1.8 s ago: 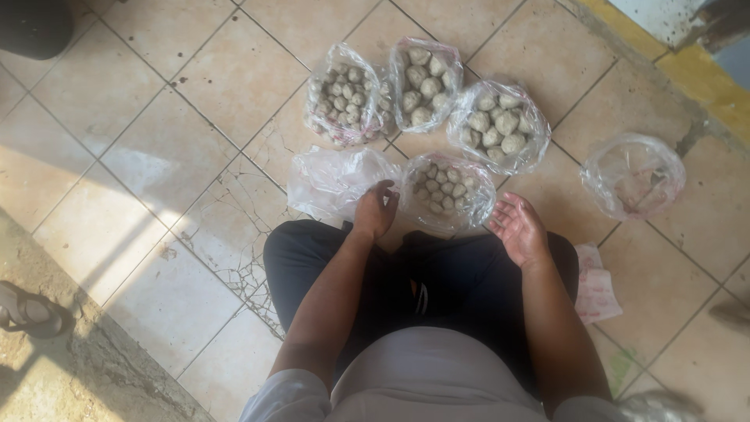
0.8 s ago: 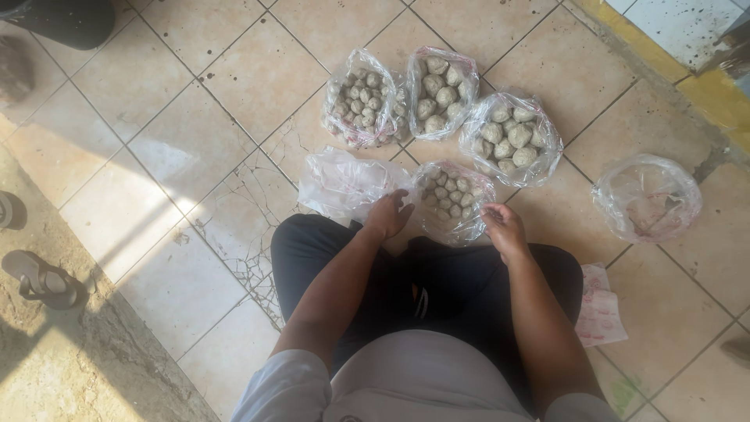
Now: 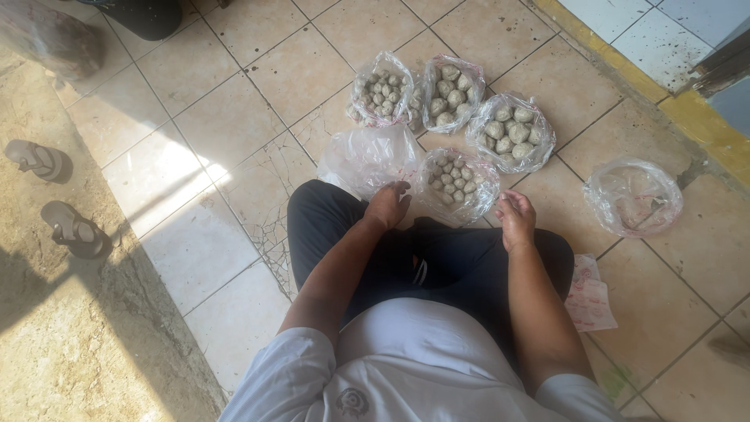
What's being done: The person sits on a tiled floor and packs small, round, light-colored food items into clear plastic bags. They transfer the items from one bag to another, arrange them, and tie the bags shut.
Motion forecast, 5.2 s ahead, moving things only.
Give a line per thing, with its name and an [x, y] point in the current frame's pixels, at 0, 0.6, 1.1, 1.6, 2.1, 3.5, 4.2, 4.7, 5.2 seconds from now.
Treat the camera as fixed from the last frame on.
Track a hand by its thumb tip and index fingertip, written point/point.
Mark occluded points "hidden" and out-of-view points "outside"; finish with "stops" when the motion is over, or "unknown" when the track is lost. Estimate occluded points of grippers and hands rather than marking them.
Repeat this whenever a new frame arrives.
left hand: [409, 197]/[407, 187] [414, 194]/[411, 175] [428, 172]/[424, 160] [427, 156]/[414, 134] [405, 143]/[408, 145] [429, 127]/[424, 141] [431, 132]/[423, 147] [429, 135]/[418, 143] [425, 139]/[413, 142]
right hand: [502, 196]/[504, 192] [504, 194]/[506, 189] [486, 175]/[496, 166] [466, 172]/[467, 158] [478, 163]/[478, 149] [486, 151]/[478, 145] [489, 103]/[488, 95] [525, 144]/[537, 128] [519, 169]/[529, 157]

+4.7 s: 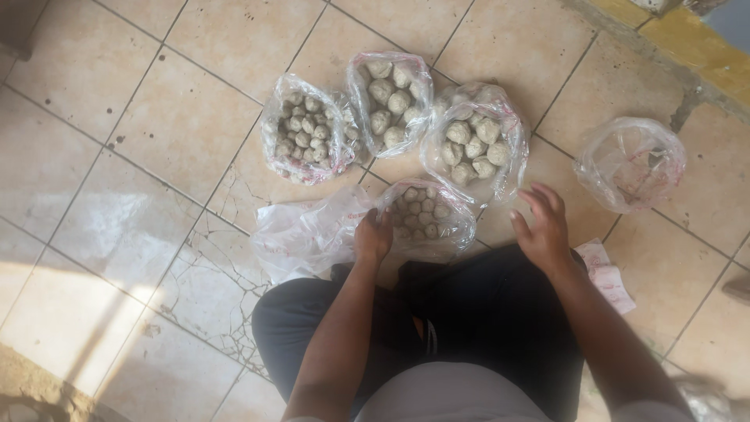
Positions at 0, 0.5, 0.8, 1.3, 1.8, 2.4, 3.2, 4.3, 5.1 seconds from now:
left hand: [389, 209]/[378, 210] [387, 216]/[372, 214] [386, 220]/[373, 214] [391, 225]/[370, 215] [393, 220]/[366, 208] [385, 217]/[367, 201] [370, 202]/[373, 203] [383, 206]/[383, 212] [362, 223]/[349, 215]
right hand: [514, 213]/[523, 193] [511, 234]/[519, 218] [506, 234]/[513, 219] [503, 237]/[509, 222] [504, 233]/[511, 218] [501, 223]/[507, 208] [464, 206]/[468, 190] [454, 209]/[451, 198] [484, 216]/[491, 201]

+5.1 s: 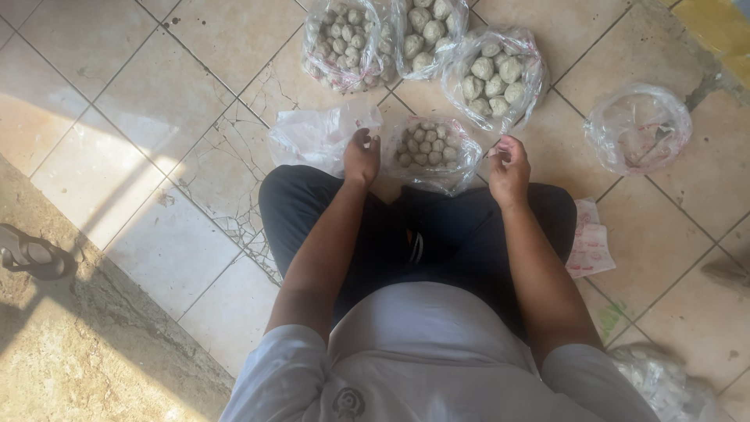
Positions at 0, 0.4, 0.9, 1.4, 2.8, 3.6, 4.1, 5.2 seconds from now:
left hand: [375, 136]/[365, 129] [350, 139]/[339, 127] [385, 146]/[369, 130] [402, 165]/[374, 141] [399, 146]/[388, 137] [388, 136]/[389, 136] [388, 133]/[389, 136] [395, 142]/[391, 148]
right hand: [491, 151]/[501, 138] [494, 160]/[505, 146] [606, 187]/[572, 169] [584, 180]/[549, 168] [543, 162]/[514, 156] [453, 169]/[459, 151] [450, 164]/[457, 152] [431, 181]/[432, 170]

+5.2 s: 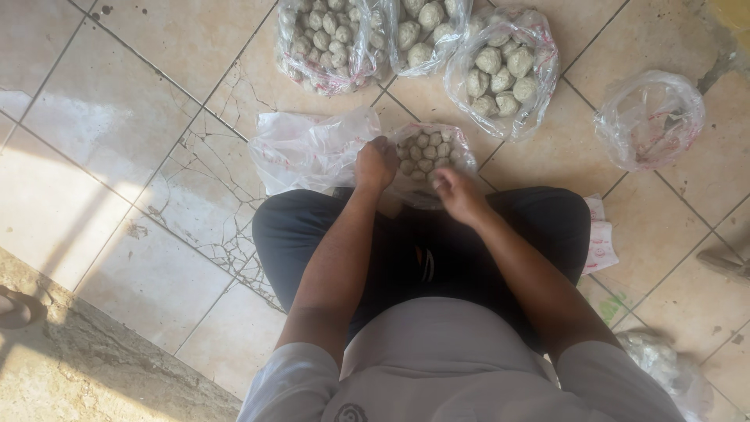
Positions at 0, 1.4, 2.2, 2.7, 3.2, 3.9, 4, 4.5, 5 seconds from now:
clear bag with a few small balls: [429, 162] [427, 160] [424, 165] [458, 173] [458, 173] [458, 173] [458, 173] [438, 138] [400, 159]
empty translucent plastic bag: [311, 150] [311, 150] [311, 150] [311, 150] [573, 178] [581, 190] stops
left hand: [393, 145]/[389, 150] [392, 191]/[367, 164] [380, 229]/[357, 195] [437, 256]/[435, 228] [496, 281]/[509, 249] [404, 204]/[389, 187] [409, 188]/[381, 166] [382, 119]/[383, 118] [327, 161]/[322, 134]
right hand: [436, 184]/[436, 171] [460, 159]/[456, 148] [447, 152]/[446, 141] [426, 211]/[433, 164] [602, 197]/[616, 184] [595, 253]/[597, 241] [613, 216]/[621, 210] [486, 140]/[485, 130] [432, 184]/[435, 167]

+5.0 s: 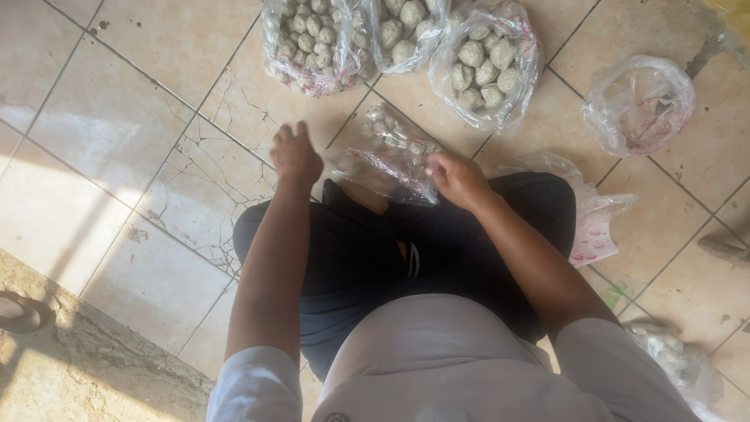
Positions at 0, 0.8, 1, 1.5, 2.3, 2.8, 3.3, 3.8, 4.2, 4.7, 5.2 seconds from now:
clear bag with a few small balls: [387, 156] [385, 156] [385, 150] [381, 160] [384, 162] [380, 158] [375, 158] [377, 157] [377, 153] stops
left hand: [315, 157]/[311, 130] [331, 170]/[331, 169] [380, 184]/[381, 173] [403, 225]/[404, 199] [408, 217]/[416, 195] [410, 216]/[411, 190] [413, 217]/[412, 190] [410, 212]/[408, 196] [391, 194]/[384, 167] stops
right hand: [422, 180]/[425, 163] [402, 229]/[403, 204] [406, 221]/[411, 210] [424, 192]/[411, 177] [436, 190]/[427, 185] [428, 185]/[420, 174] [412, 175]/[405, 159] [398, 181]/[393, 167] [399, 175]/[391, 168] [401, 163]/[396, 155] [394, 153]/[387, 145]

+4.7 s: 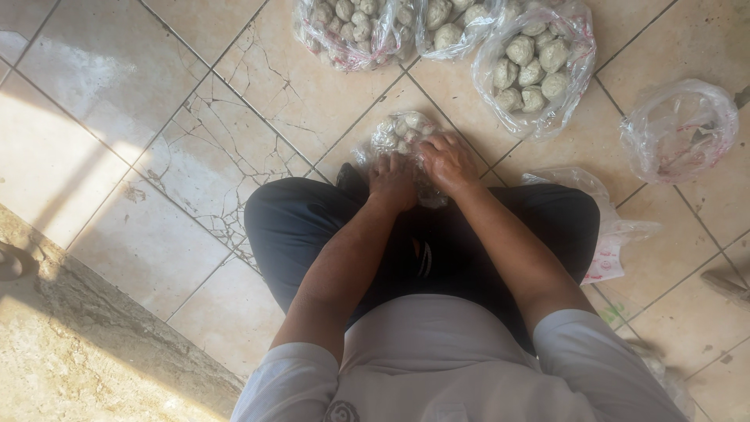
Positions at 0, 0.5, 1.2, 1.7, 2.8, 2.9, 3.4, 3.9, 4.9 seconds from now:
clear bag with a few small balls: [401, 145] [394, 141] [391, 142] [393, 142] [421, 160] [427, 176] [464, 229] [431, 208] [431, 208]
clear bag full of small balls: [348, 26] [348, 26] [348, 26] [348, 26] [348, 26] [348, 26] [348, 26] [348, 26] [377, 94]
left hand: [410, 187]/[409, 158] [410, 189]/[408, 158] [407, 189]/[407, 156] [410, 184]/[408, 145] [374, 163]/[379, 146] [386, 182]/[392, 159] [396, 178]/[399, 180] [335, 75]/[310, 59] [348, 50]/[353, 53]
right hand: [426, 157]/[422, 147] [420, 145]/[414, 135] [417, 142]/[400, 127] [419, 144]/[402, 128] [463, 156]/[461, 155] [473, 161]/[466, 160] [514, 197]/[506, 192] [440, 107]/[449, 89] [414, 122]/[413, 119]

